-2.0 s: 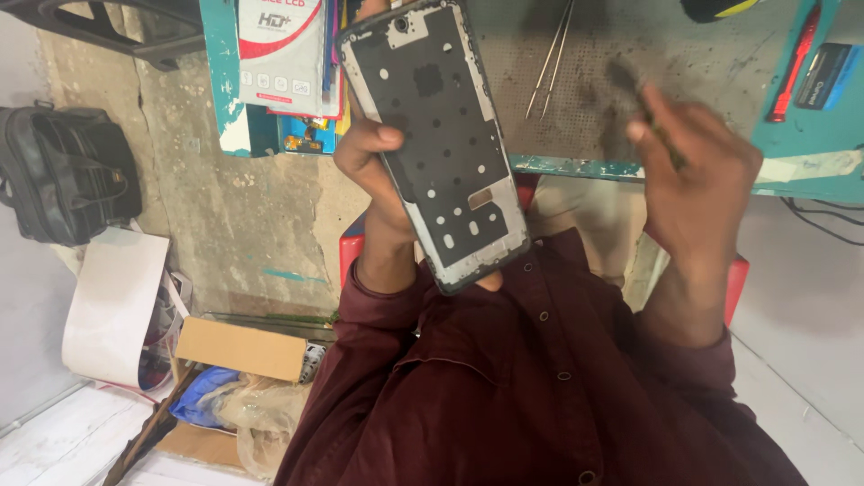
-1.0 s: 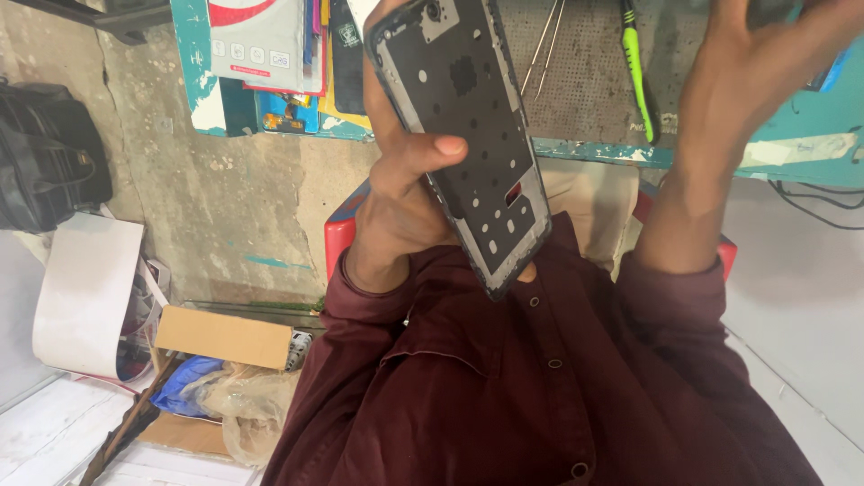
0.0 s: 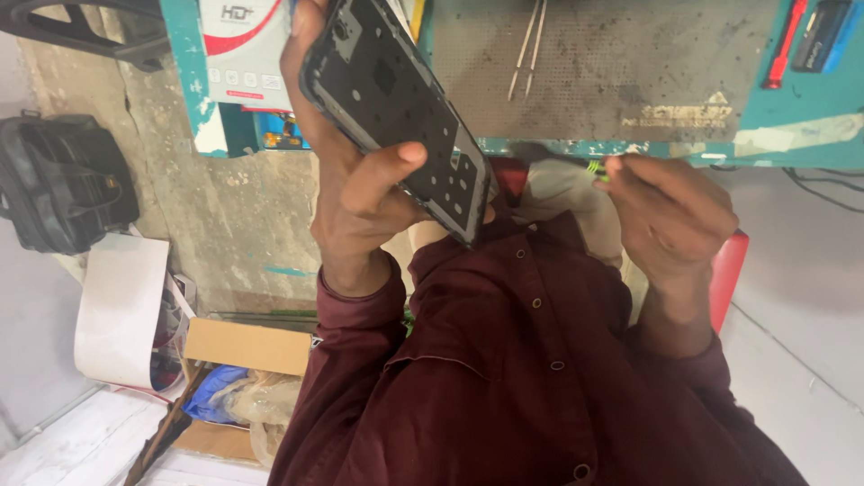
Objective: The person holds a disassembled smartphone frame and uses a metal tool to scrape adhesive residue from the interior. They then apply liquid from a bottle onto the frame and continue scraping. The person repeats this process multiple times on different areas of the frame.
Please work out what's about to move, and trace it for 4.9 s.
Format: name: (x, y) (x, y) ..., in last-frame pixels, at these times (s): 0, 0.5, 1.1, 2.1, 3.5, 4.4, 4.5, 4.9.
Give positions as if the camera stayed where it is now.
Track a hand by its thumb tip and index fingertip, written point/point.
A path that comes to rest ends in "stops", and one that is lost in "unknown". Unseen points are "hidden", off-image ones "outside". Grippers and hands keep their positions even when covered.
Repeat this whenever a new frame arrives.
disassembled smartphone frame: (398, 119) (370, 119) (358, 121) (441, 223) (461, 236) (461, 224) (464, 222) (468, 223)
green and black toothbrush: (598, 169) (601, 162) (556, 222) (614, 72) stops
black bottle with white label: hidden hidden outside (749, 16) (702, 90) (717, 100) (724, 101) (736, 102)
left hand: (481, 165)/(418, 144) (453, 154)/(382, 151) (438, 132)/(345, 134) (515, 266)/(394, 208) (504, 345)/(433, 211) (509, 346)/(442, 203) stops
right hand: (596, 163)/(609, 165) (595, 168)/(610, 157) (572, 221)/(570, 209) (670, 36)/outside (661, 113)/(656, 128) (658, 148)/(636, 155) (664, 143)/(638, 153) (650, 150)/(636, 158)

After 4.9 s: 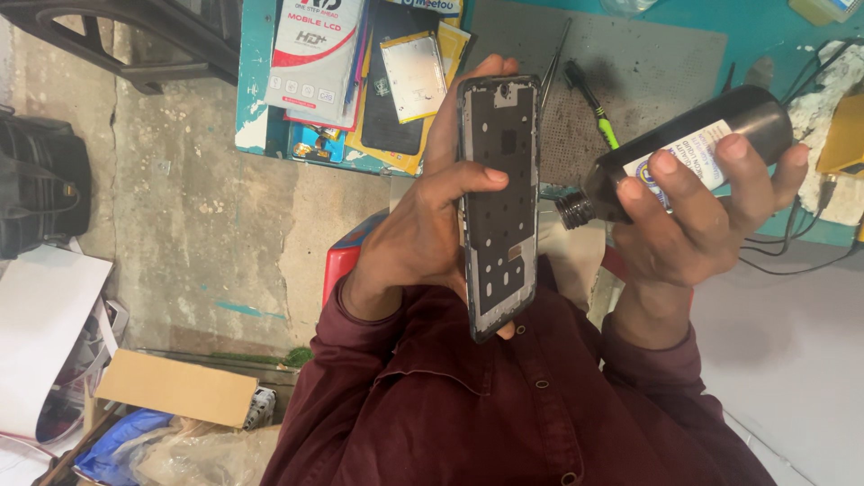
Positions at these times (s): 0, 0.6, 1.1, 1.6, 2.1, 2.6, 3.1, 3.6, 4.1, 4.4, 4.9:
disassembled smartphone frame: (499, 205) (494, 201) (494, 199) (492, 194) (484, 188) (489, 188) (489, 186) (483, 177) (485, 164) (488, 147) (487, 142)
black bottle with white label: (682, 154) (673, 162) (668, 178) (663, 194) (660, 205) (669, 203) (664, 200) (655, 208) (660, 196) (703, 134) (757, 2)
left hand: (515, 328)/(500, 176) (517, 328)/(494, 174) (517, 329)/(493, 171) (520, 329)/(485, 167) (509, 323)/(473, 162) (511, 302)/(498, 175) (506, 309)/(500, 173) (503, 305)/(490, 156) (513, 282)/(479, 134) (521, 261)/(492, 115) (516, 246)/(483, 102)
right hand: (621, 186)/(613, 187) (590, 196)/(618, 196) (580, 215)/(611, 216) (602, 211)/(606, 232) (601, 223)/(604, 247) (608, 218)/(607, 242) (603, 216)/(597, 239) (610, 214)/(596, 249) (603, 236)/(607, 242) (648, 160)/(712, 123) (661, 102)/(765, 67)

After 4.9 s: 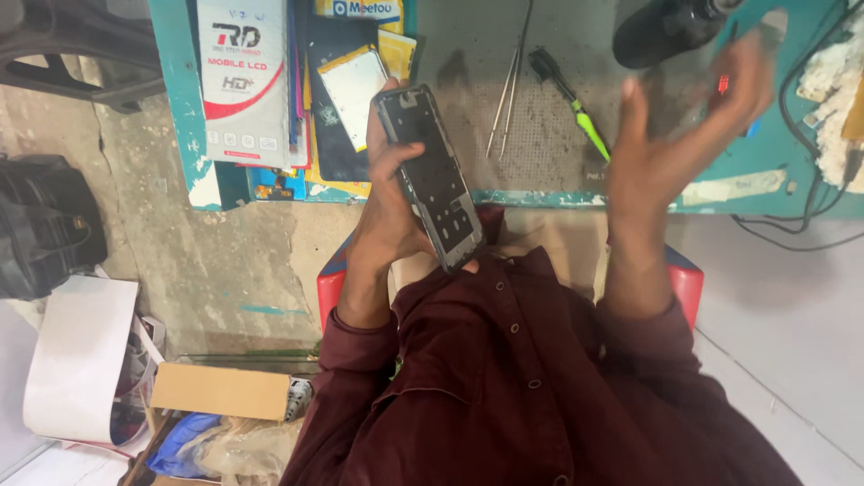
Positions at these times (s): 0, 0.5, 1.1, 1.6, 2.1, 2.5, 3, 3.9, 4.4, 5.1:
disassembled smartphone frame: (431, 175) (431, 171) (461, 125) (468, 116) (466, 114) stops
metal tweezers: (506, 94) (506, 94) (574, 90) (534, 94) (534, 81) (534, 84) (529, 90) (552, 112) (549, 113) (556, 124)
left hand: (479, 266)/(415, 144) (483, 259)/(416, 142) (481, 219)/(457, 88) (487, 183)/(473, 78) (482, 160)/(471, 74) (489, 157)/(475, 72) (482, 149)/(473, 75) (481, 146)/(474, 75) (483, 150)/(473, 75) (498, 167)/(466, 62)
right hand: (615, 99)/(712, 61) (544, 98)/(564, 74) (550, 112)/(562, 97) (519, 107)/(552, 79) (518, 99)/(547, 69) (522, 100)/(548, 78) (519, 96)/(540, 78) (532, 120)/(550, 100) (525, 126)/(545, 107) (532, 134)/(552, 117)

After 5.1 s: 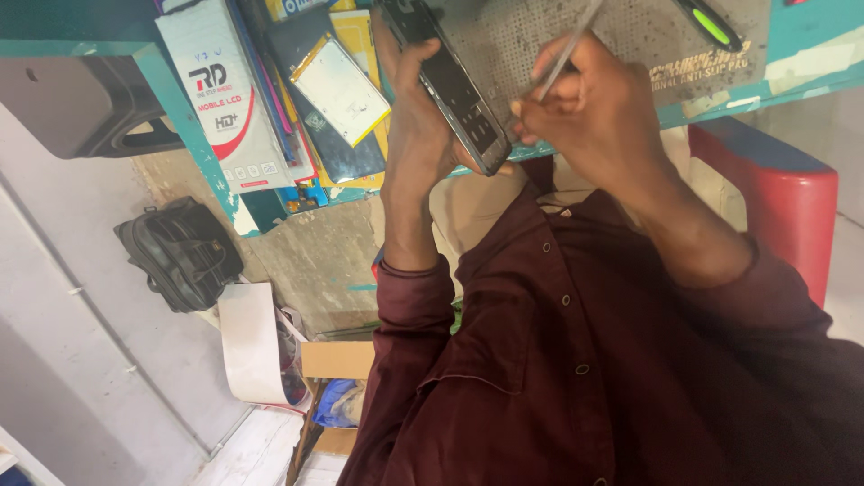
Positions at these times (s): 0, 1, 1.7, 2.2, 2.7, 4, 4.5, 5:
disassembled smartphone frame: (445, 81) (448, 77) (443, 82) (445, 77) (454, 67) (466, 73) stops
metal tweezers: (566, 54) (572, 58) (616, 66) (648, 60) (663, 127) (603, 19) (566, 8) (577, 14)
left hand: (504, 131)/(421, 33) (516, 149)/(428, 43) (492, 122)/(423, 36) (509, 141)/(412, 40) (518, 159)/(423, 27) (499, 101)/(447, 30) (496, 97)/(457, 29) (499, 97)/(458, 20)
right hand: (516, 95)/(535, 65) (526, 104)/(544, 74) (570, 100)/(597, 58) (575, 101)/(608, 73) (584, 114)/(600, 94) (539, 57)/(571, 23) (535, 44)/(563, 5) (545, 53)/(572, 19)

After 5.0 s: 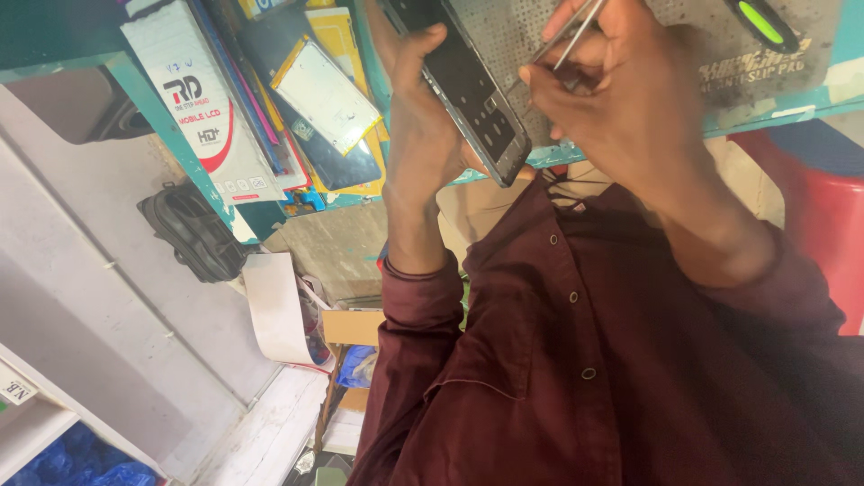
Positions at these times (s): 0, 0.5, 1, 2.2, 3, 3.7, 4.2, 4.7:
metal tweezers: (570, 30) (596, 52) (617, 55) (628, 66) (629, 69) (677, 119) (684, 244) (634, 238)
left hand: (494, 104)/(437, 32) (494, 95)/(426, 26) (532, 154)/(427, 37) (533, 153)/(421, 31) (537, 153)/(417, 27) (507, 101)/(419, 32) (498, 100)/(419, 36) (489, 113)/(410, 44)
right hand: (534, 76)/(564, 36) (532, 89)/(568, 53) (554, 108)/(588, 73) (555, 106)/(588, 81) (558, 115)/(589, 83) (592, 140)/(627, 118) (596, 211)/(599, 200) (613, 203)/(608, 211)

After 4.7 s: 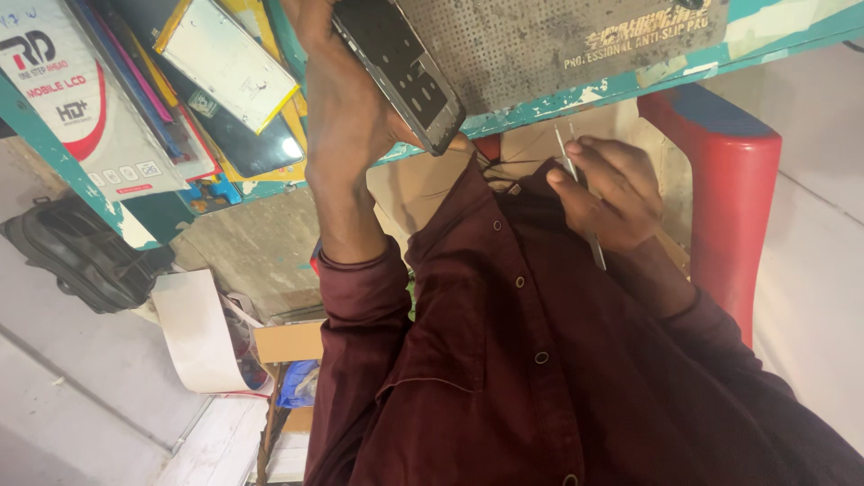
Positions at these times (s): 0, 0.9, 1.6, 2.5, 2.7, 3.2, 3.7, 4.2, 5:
disassembled smartphone frame: (389, 57) (390, 69) (385, 73) (385, 82) (379, 84) (381, 81) (393, 76) (390, 58) (389, 45)
metal tweezers: (581, 196) (594, 186) (630, 191) (653, 164) (698, 138) (718, 109) (638, 109) outside outside
left hand: (429, 80)/outside (469, 145)/(335, 10) (465, 157)/(324, 17) (467, 151)/(329, 29) (470, 155)/(321, 32) (466, 157)/(323, 30) (467, 153)/(340, 26) (453, 123)/outside (472, 151)/outside
right hand: (557, 164)/(554, 170) (569, 151)/(572, 156) (603, 164)/(610, 152) (613, 147)/(624, 131) (624, 108)/(633, 94) (666, 78)/(665, 70) (531, 100)/(551, 71) (474, 46)/(489, 12) (450, 6)/outside

